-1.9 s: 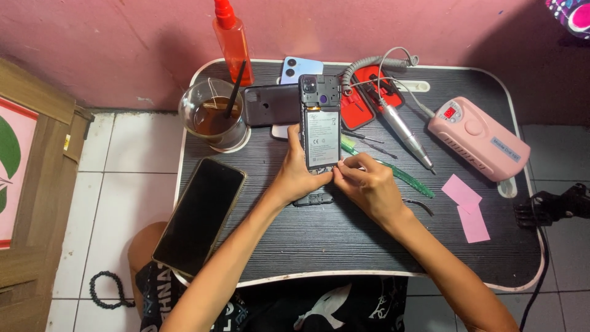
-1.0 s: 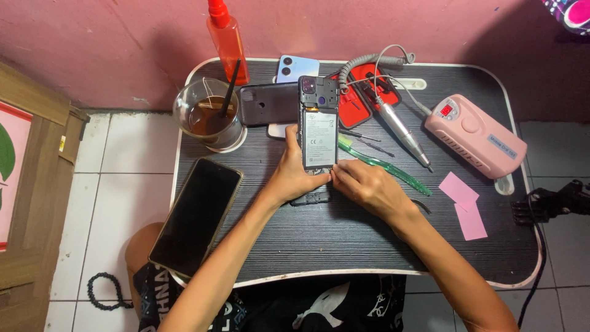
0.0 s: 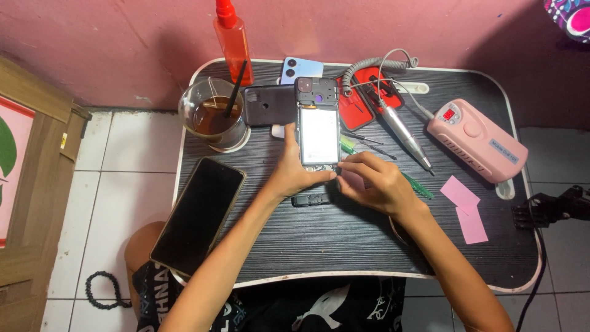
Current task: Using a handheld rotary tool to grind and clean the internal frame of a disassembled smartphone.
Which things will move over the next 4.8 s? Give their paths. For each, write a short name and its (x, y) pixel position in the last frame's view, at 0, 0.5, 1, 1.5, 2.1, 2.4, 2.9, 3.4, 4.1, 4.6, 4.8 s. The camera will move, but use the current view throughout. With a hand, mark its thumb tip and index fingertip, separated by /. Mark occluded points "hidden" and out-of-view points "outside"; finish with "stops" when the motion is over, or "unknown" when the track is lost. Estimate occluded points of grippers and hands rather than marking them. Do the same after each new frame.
small blue circuit board with thin wire: hidden (330, 173) (330, 173) (336, 172) (341, 172) (347, 171) (354, 174) (380, 161) (326, 186) (325, 184) (329, 188)
left hand: (342, 180)/(313, 127) (318, 140)/(308, 121) (316, 136)/(309, 118) (327, 149)/(311, 120) (336, 167)/(313, 125) (335, 166)/(316, 129) (337, 167)/(317, 131) (337, 168)/(320, 133) (326, 143)/(308, 116) (330, 146)/(307, 121) (330, 147)/(308, 125)
right hand: (338, 177)/(339, 171) (338, 177)/(341, 169) (344, 178)/(341, 174) (342, 180)/(345, 176) (345, 170)/(347, 174) (348, 167)/(351, 171) (356, 169)/(357, 175) (379, 154)/(381, 161) (334, 185)/(333, 188) (332, 179)/(333, 166) (329, 156)/(335, 145)

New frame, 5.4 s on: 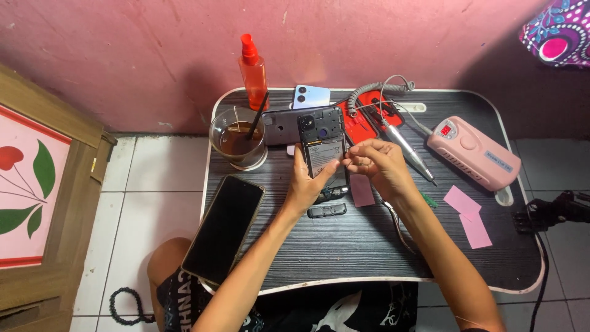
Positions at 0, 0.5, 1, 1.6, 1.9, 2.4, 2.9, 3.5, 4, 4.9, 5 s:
disassembled black smartphone: (324, 154) (322, 154) (312, 149) (299, 148) (309, 164) (313, 160) (310, 155) stops
small blue circuit board with thin wire: (337, 193) (352, 251) (343, 217) (333, 214) (329, 213) (321, 211) hidden hidden hidden hidden hidden
left hand: (343, 166)/(322, 147) (337, 161)/(316, 138) (332, 156)/(312, 138) (323, 156)/(303, 136) (320, 173)/(310, 150) (327, 171)/(316, 148) (325, 161)/(310, 144) (327, 160)/(311, 142) (326, 159)/(311, 140) stops
right hand: (350, 149)/(352, 151) (357, 196)/(358, 197) (369, 177)/(373, 176) (382, 154)/(386, 155) (355, 129)/(361, 130) (334, 123)/(339, 117) (387, 136)/(387, 128) (381, 181)/(383, 172) (397, 174)/(398, 168) (402, 162)/(412, 152) (401, 163)/(412, 153)

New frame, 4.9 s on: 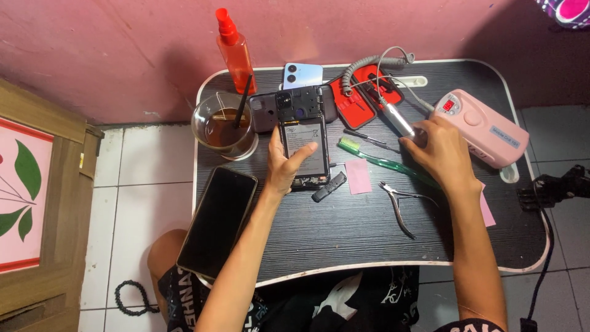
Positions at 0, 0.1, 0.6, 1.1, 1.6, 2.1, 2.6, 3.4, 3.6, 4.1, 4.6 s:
disassembled black smartphone: (303, 138) (304, 139) (303, 147) (321, 159) (327, 163) (328, 165) (329, 165) (336, 175) (332, 175) (329, 172) (330, 170)
pink and silver rotary tool handpiece: (402, 124) (400, 125) (430, 114) (403, 123) (405, 140) (413, 145) (412, 146) (360, 90) (338, 87) (362, 83) (425, 111)
left hand: (321, 143)/(304, 125) (316, 143)/(301, 124) (297, 131)/(296, 149) (324, 143)/(313, 168) (328, 147)/(316, 173) (330, 149)/(319, 174) (330, 149)/(320, 174) (341, 163)/(326, 184) (339, 162)/(324, 184) (335, 155)/(321, 180) (334, 151)/(319, 175)
right hand: (403, 141)/(413, 130) (402, 142)/(413, 130) (442, 111)/(426, 118) (388, 140)/(401, 122) (375, 149)/(396, 141) (377, 150)/(401, 144) (377, 148)/(401, 140) (348, 91)/(365, 81) (333, 92)/(351, 81) (352, 87)/(370, 76) (393, 111)/(408, 101)

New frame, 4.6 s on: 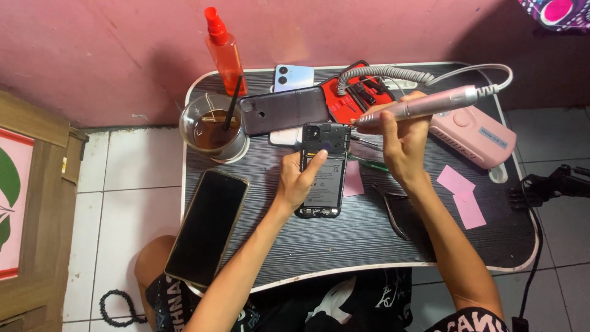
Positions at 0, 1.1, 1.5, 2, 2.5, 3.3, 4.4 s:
pink and silver rotary tool handpiece: (419, 107) (415, 113) (421, 110) (361, 72) (349, 76) (395, 98) (421, 120)
right hand: (385, 111)/(400, 101) (382, 117)/(401, 108) (386, 114)/(403, 104) (332, 80)/(350, 68) (323, 90)/(341, 75) (370, 105)/(381, 91) (392, 121)/(401, 110)

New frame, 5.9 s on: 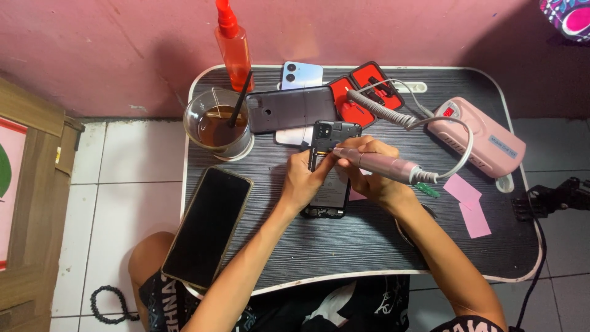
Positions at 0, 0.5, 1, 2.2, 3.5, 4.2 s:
pink and silver rotary tool handpiece: (376, 163) (404, 144) (354, 55) (368, 115) (397, 64) (366, 73)
left hand: (339, 154)/(323, 176) (340, 156)/(325, 178) (335, 155)/(323, 179) (342, 160)/(335, 174) (340, 160)/(323, 183) (341, 161)/(327, 183)
right hand: (337, 157)/(351, 157) (353, 140)/(369, 139) (324, 76)/(339, 60) (330, 134)/(341, 114) (371, 62)/(381, 56) (336, 80)/(349, 71)

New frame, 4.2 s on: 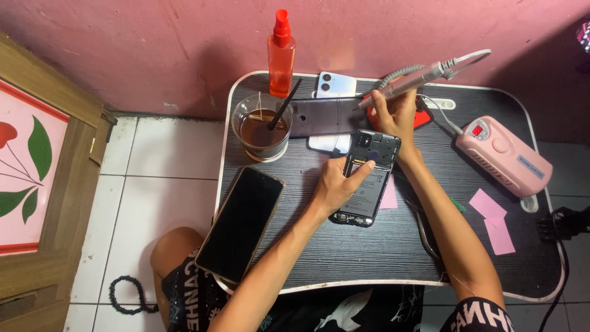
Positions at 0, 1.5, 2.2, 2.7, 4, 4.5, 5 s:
pink and silver rotary tool handpiece: (404, 85) (404, 87) (438, 64) (403, 79) (422, 78) (378, 104) (378, 107)
left hand: (376, 165)/(360, 186) (373, 164)/(365, 178) (373, 163)/(346, 179) (372, 164)/(360, 182) (374, 164)/(363, 181) (371, 163)/(359, 181) (369, 162)/(358, 180)
right hand: (374, 90)/(387, 82) (373, 107)/(382, 87) (406, 73)/(418, 66) (377, 88)/(389, 77) (388, 98)/(400, 75) (354, 131)/(357, 109) (354, 132)/(357, 109)

